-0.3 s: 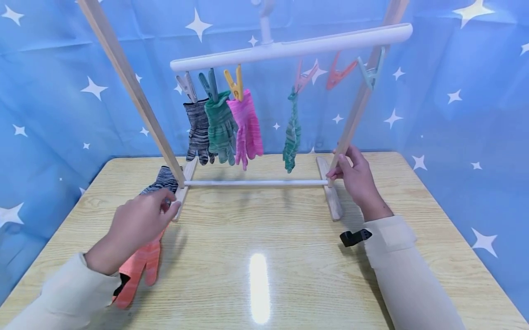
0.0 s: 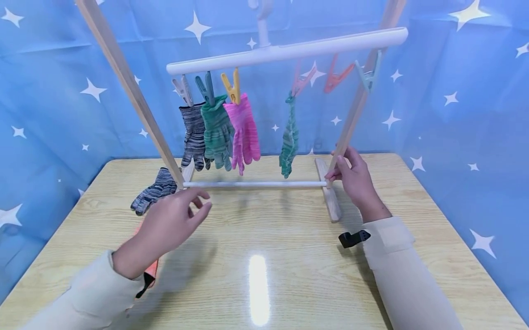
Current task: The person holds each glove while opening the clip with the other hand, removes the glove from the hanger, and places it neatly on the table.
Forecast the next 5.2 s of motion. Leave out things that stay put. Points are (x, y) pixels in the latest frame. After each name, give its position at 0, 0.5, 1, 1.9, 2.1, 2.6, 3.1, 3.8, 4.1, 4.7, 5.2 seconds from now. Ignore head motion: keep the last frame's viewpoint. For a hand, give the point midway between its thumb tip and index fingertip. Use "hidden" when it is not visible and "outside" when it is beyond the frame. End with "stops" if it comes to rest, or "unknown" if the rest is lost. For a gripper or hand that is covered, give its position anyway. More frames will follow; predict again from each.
light teal glove: (289, 137) (289, 137) (289, 137) (289, 137) (289, 137) (288, 121) (295, 125) (289, 130) (289, 131) (289, 137) (291, 141)
white clip hanger: (285, 52) (285, 52) (285, 52) (285, 52) (285, 52) (285, 52) (284, 56) (286, 59) (287, 59) (278, 64) (280, 62)
left hand: (216, 203) (258, 187) (278, 160) (302, 131) (304, 124) (296, 121) (299, 130) (287, 137) (285, 139) (289, 144) (290, 145)
right hand: (342, 151) (346, 157) (346, 157) (347, 157) (349, 158) (342, 157) (351, 160) (345, 155) (345, 154) (344, 154) (360, 143)

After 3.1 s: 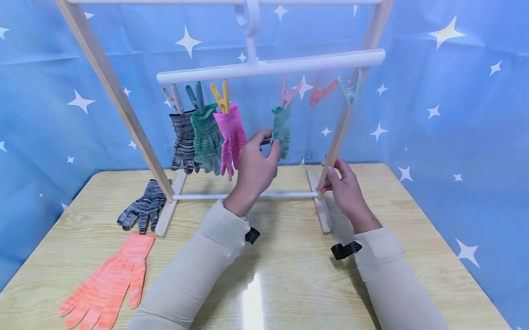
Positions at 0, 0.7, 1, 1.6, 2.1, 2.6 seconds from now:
light teal glove: (282, 132) (276, 136) (276, 137) (277, 143) (279, 147) (281, 146)
left hand: (286, 136) (275, 142) (273, 144) (277, 149) stops
right hand: (333, 161) (327, 156) (328, 156) (327, 155) (340, 147) (309, 108)

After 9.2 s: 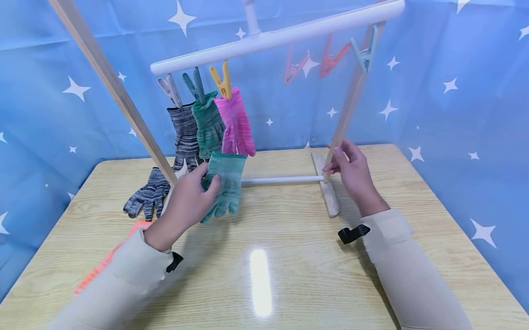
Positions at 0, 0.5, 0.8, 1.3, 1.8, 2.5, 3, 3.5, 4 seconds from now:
light teal glove: (224, 185) (208, 198) (205, 200) (201, 206) (203, 212) (206, 219) stops
left hand: (221, 179) (207, 189) (206, 190) (200, 195) (200, 199) (204, 203) (204, 208) (202, 206) (202, 197)
right hand: (340, 143) (339, 143) (339, 143) (339, 142) (336, 137) (334, 132) (334, 132) unknown

